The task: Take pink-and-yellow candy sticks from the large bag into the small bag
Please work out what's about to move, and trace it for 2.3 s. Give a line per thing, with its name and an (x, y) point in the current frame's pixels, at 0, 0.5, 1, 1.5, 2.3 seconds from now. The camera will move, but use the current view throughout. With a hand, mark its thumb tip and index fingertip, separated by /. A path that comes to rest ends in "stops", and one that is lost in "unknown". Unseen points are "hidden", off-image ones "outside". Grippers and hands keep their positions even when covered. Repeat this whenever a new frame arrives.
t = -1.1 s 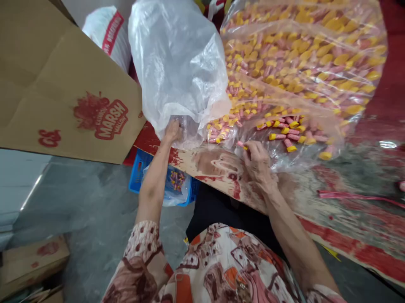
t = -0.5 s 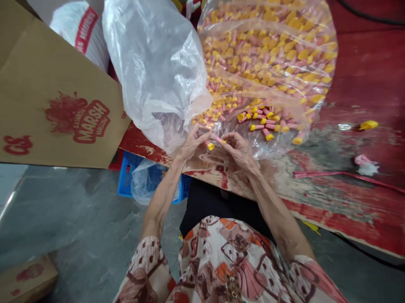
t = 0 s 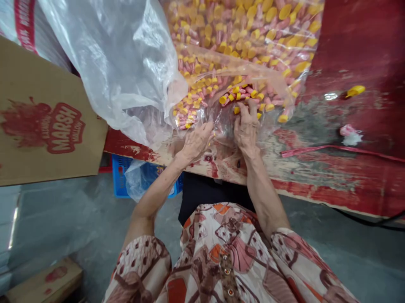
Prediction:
left hand: (212, 135)/(212, 132) (211, 135)/(212, 132) (207, 129)/(206, 129) (209, 140)/(210, 139) (176, 179)/(181, 174)
right hand: (241, 116)/(236, 102) (233, 114)/(228, 109) (229, 110)/(227, 117) (233, 115)/(231, 118) (226, 115)/(235, 122)

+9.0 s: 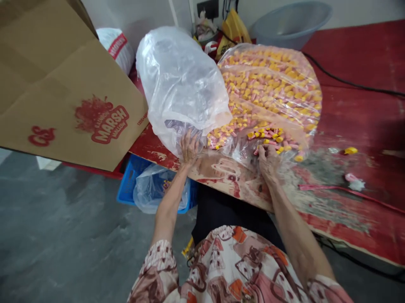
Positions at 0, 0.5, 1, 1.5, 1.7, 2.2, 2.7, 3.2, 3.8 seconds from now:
pink-and-yellow candy stick: (258, 151) (246, 159) (255, 157) (232, 159) (237, 158) hidden hidden hidden (215, 162)
pink-and-yellow candy stick: hidden hidden (268, 153) (268, 153) (268, 153) (263, 152) (253, 150) (239, 154) (232, 158)
left hand: (197, 139)/(198, 135) (196, 150)/(196, 139) (212, 160)/(217, 154) (226, 162)/(225, 157) (222, 157)/(219, 157) (228, 156)/(223, 156) (228, 159)/(224, 162) (196, 151)/(195, 149) (218, 150)/(214, 148)
right hand: (259, 143)/(257, 149) (249, 155)/(247, 158) (251, 157)/(250, 158) (238, 155)/(235, 161) (238, 155)/(234, 161) (261, 155)/(261, 146) (251, 153)/(248, 149) (241, 158)/(236, 153) (232, 160)/(232, 160)

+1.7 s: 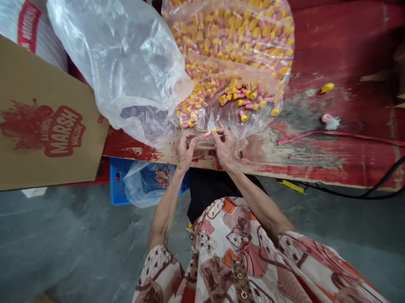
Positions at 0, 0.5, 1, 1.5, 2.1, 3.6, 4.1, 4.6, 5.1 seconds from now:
pink-and-yellow candy stick: (211, 132) hidden hidden hidden (192, 143) hidden hidden hidden hidden
pink-and-yellow candy stick: (243, 116) (239, 117) (228, 117) (215, 127) (207, 133) (205, 139) hidden hidden hidden
left hand: (196, 135)/(195, 136) (205, 132)/(200, 133) (205, 135)/(202, 140) (171, 136)/(170, 134) (190, 128)/(187, 128) (207, 140)/(200, 139) (205, 137)/(204, 139) (185, 146)/(185, 147) (151, 146)/(153, 144)
right hand: (210, 128)/(210, 135) (237, 120)/(236, 111) (225, 122)/(223, 118) (218, 130)/(212, 126) (207, 135)/(208, 135) (206, 138)/(199, 136) (229, 130)/(222, 128) (231, 101)/(230, 103) (219, 127)/(217, 116)

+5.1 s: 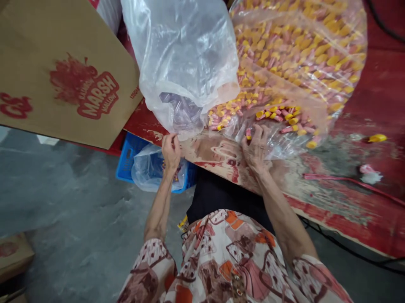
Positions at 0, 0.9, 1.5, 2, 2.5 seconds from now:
pink-and-yellow candy stick: (249, 134) (227, 142) hidden hidden hidden
pink-and-yellow candy stick: hidden hidden (284, 125) (255, 131) (248, 137)
left hand: (174, 136)/(176, 134) (224, 143)/(223, 136) (236, 143)/(240, 144) (228, 153)/(235, 149) (201, 120)/(197, 119)
right hand: (246, 138)/(248, 127) (228, 142)/(226, 143) (288, 126)/(280, 121) (252, 133)/(252, 133) (244, 139)/(242, 138)

